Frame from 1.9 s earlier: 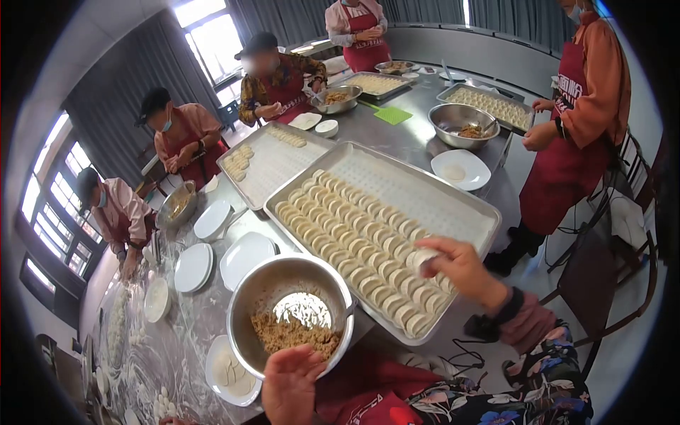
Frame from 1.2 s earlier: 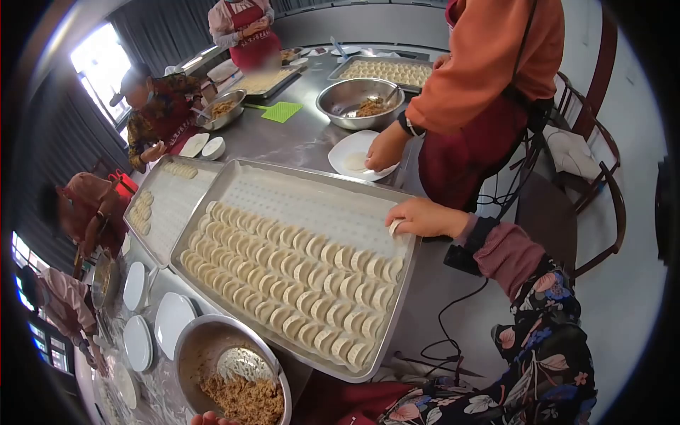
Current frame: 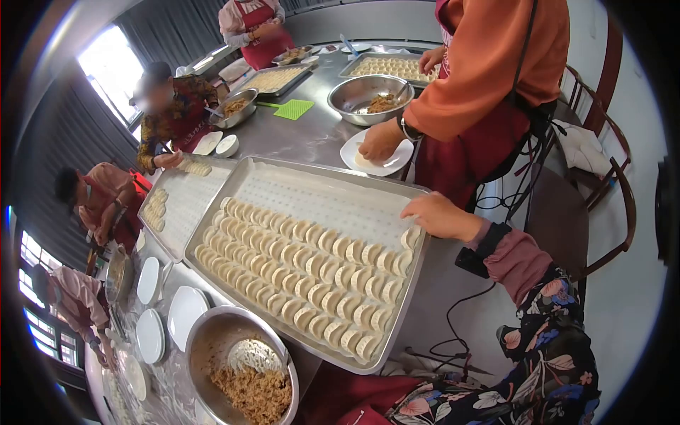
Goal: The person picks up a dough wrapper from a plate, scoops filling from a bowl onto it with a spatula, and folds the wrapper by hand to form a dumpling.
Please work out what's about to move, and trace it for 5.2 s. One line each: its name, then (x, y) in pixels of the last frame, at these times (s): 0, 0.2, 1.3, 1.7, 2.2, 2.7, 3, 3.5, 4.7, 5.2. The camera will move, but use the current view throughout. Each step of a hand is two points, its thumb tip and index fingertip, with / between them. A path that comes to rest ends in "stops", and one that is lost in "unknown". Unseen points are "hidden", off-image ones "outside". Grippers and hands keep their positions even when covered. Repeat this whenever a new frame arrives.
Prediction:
flat metal spatula: (286, 367) (286, 367) (286, 367) (286, 367) (286, 367) (276, 353) (278, 355) (278, 352) (269, 394) (265, 374)

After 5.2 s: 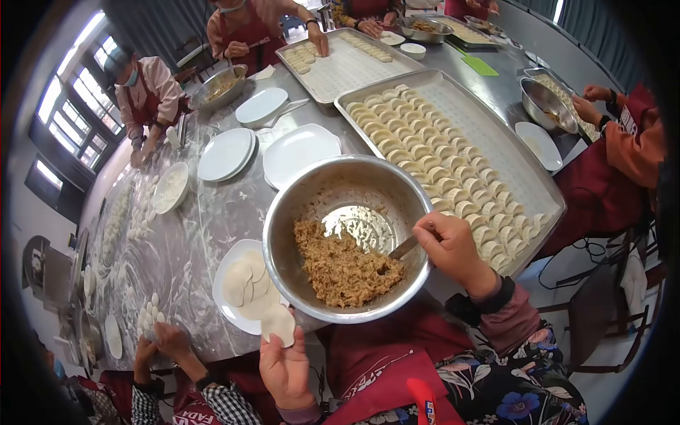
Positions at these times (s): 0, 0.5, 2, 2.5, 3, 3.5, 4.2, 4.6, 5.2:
round dough wrapper: (278, 325) (273, 335) (288, 335) (326, 298) (334, 296) (327, 298) (332, 300) (334, 305) (298, 302)
flat metal spatula: (405, 246) (417, 229) (415, 273) (402, 264) (365, 314) (372, 285) (364, 293) (379, 272) (397, 263)
left hand: (274, 335)/(270, 311) (268, 340)/(262, 323) (270, 347)/(276, 321) (293, 310)/(318, 283) (286, 314)/(326, 277) (282, 314)/(317, 281) (287, 313)/(321, 282) (287, 316)/(322, 286) (252, 319)/(282, 286)
right hand: (419, 230)/(419, 229) (429, 228)/(427, 224) (424, 264)/(421, 262) (447, 259)/(440, 253) (404, 343)/(389, 342) (432, 269)/(420, 262) (412, 276)/(402, 271) (424, 243)/(412, 243) (443, 234)/(431, 233)

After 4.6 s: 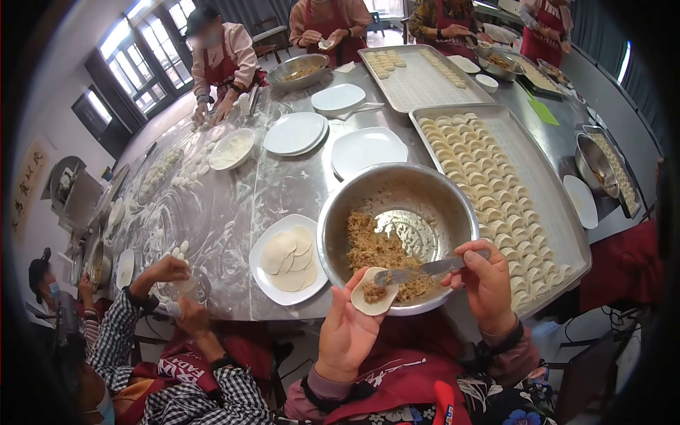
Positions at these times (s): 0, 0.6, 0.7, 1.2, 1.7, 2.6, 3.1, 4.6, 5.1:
round dough wrapper: (374, 291) (343, 280) (340, 279) (320, 282) (410, 294) (349, 280) (404, 298) (422, 307) (419, 304)
flat metal spatula: (425, 270) (442, 265) (438, 269) (445, 287) (425, 293) (447, 277) (454, 282) stops
left hand: (332, 288)/(369, 271) (297, 283)/(332, 262) (297, 285)/(331, 262) (274, 288)/(310, 261) (352, 286)/(401, 270) (291, 289)/(339, 260) (353, 295)/(397, 276) (425, 324)/(418, 286) (419, 321)/(415, 287)
right hand: (469, 254)/(459, 252) (487, 249)/(477, 246) (483, 259)/(475, 255) (464, 314)/(460, 303) (477, 269)/(465, 269) (485, 288)/(483, 283) (450, 318)/(453, 301) (441, 307)/(437, 294) (435, 312)/(439, 298)

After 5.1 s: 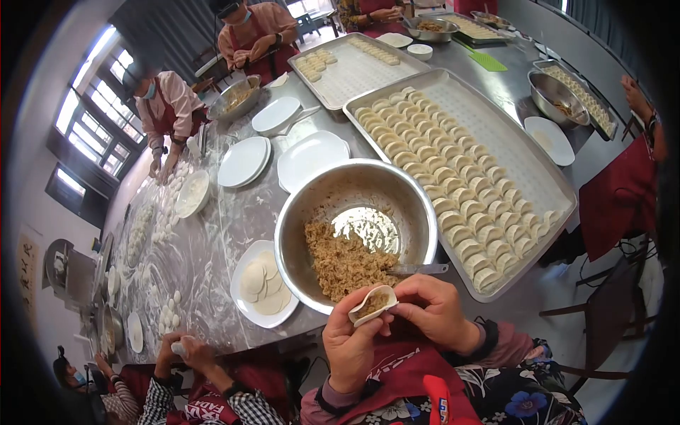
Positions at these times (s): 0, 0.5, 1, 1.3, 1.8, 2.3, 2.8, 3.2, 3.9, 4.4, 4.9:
round dough wrapper: (373, 305) (377, 306) (377, 312) (376, 314) (383, 317) (383, 314) (381, 311) (380, 304) stops
left hand: (377, 321)/(364, 289) (384, 322)/(372, 292) (383, 321)/(377, 297) (382, 321)/(375, 293) (389, 325)/(388, 300) (386, 325)/(383, 297) (387, 320)/(368, 285) (381, 313)/(378, 286) (374, 310)/(367, 284) (382, 314)/(370, 285) (382, 312)/(377, 287)
right hand: (394, 309)/(394, 294) (396, 309)/(399, 298) (398, 308)/(399, 301) (399, 307)/(395, 297) (399, 309)/(400, 298) (396, 315)/(402, 307) (397, 313)/(398, 305) (392, 305)/(395, 297) (388, 309)/(391, 303) (390, 307)/(391, 299) (385, 306)/(386, 301)

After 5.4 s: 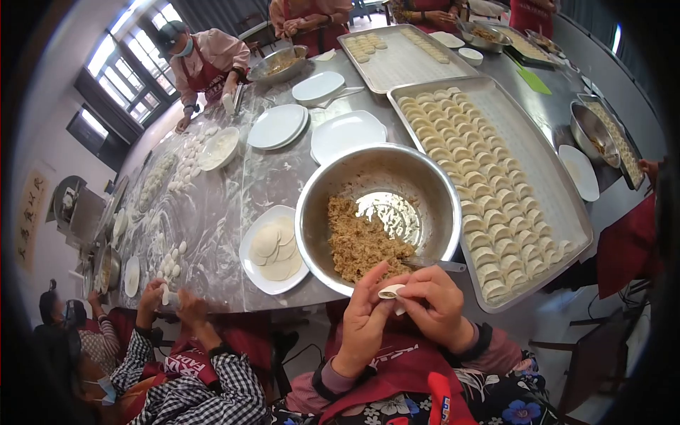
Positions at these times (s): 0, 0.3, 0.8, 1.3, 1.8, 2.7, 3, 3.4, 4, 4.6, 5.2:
round dough wrapper: (392, 294) (391, 294) (382, 296) (348, 283) (360, 286) (372, 290) (374, 291) (376, 291) (378, 295) (366, 294) (367, 293)
flat metal spatula: (436, 265) (436, 265) (436, 265) (400, 267) (450, 264) (434, 296) (437, 296) (436, 295) (436, 297) (422, 271) (429, 290)
left hand: (394, 299)/(383, 263) (391, 298)/(386, 271) (379, 302)/(374, 270) (346, 290)/(343, 262) (358, 293)/(357, 268) (364, 295)/(368, 275) (368, 296)/(371, 276) (367, 297)/(373, 275) (372, 300)/(375, 278) (364, 298)/(360, 272) (362, 299)/(361, 274)
right hand: (399, 297)/(402, 289) (397, 294)/(400, 286) (449, 288)/(464, 266) (399, 279)/(398, 271) (499, 248)/(491, 244) (486, 279)/(477, 279) (488, 280)/(480, 279) (485, 279)/(477, 280) (482, 298)/(479, 290) (441, 282)/(444, 277) (487, 288)/(479, 277)

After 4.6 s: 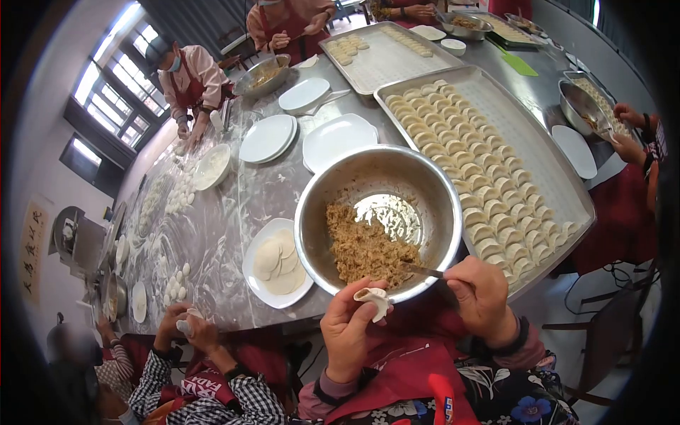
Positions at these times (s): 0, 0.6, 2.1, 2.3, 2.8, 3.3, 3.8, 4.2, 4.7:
round dough wrapper: (373, 301) (373, 300) (356, 296) (337, 304) (336, 306) (336, 309) (337, 308) (346, 303) (370, 302)
flat metal spatula: (427, 272) (432, 294) (411, 260) (390, 276) (412, 251) (386, 272) (395, 245) (424, 232) (414, 297)
left hand: (371, 305)/(364, 279) (369, 306)/(366, 281) (353, 301)/(346, 275) (334, 306)/(326, 282) (331, 309)/(324, 287) (331, 311)/(327, 287) (335, 312)/(328, 286) (344, 308)/(337, 281) (365, 308)/(363, 278)
right hand: (447, 282)/(449, 277) (494, 285)/(484, 274) (442, 274)/(444, 265) (410, 297)/(404, 295) (448, 258)/(444, 249) (411, 302)/(399, 290) (421, 209)/(414, 216) (459, 204)/(449, 209) (480, 297)/(476, 291)

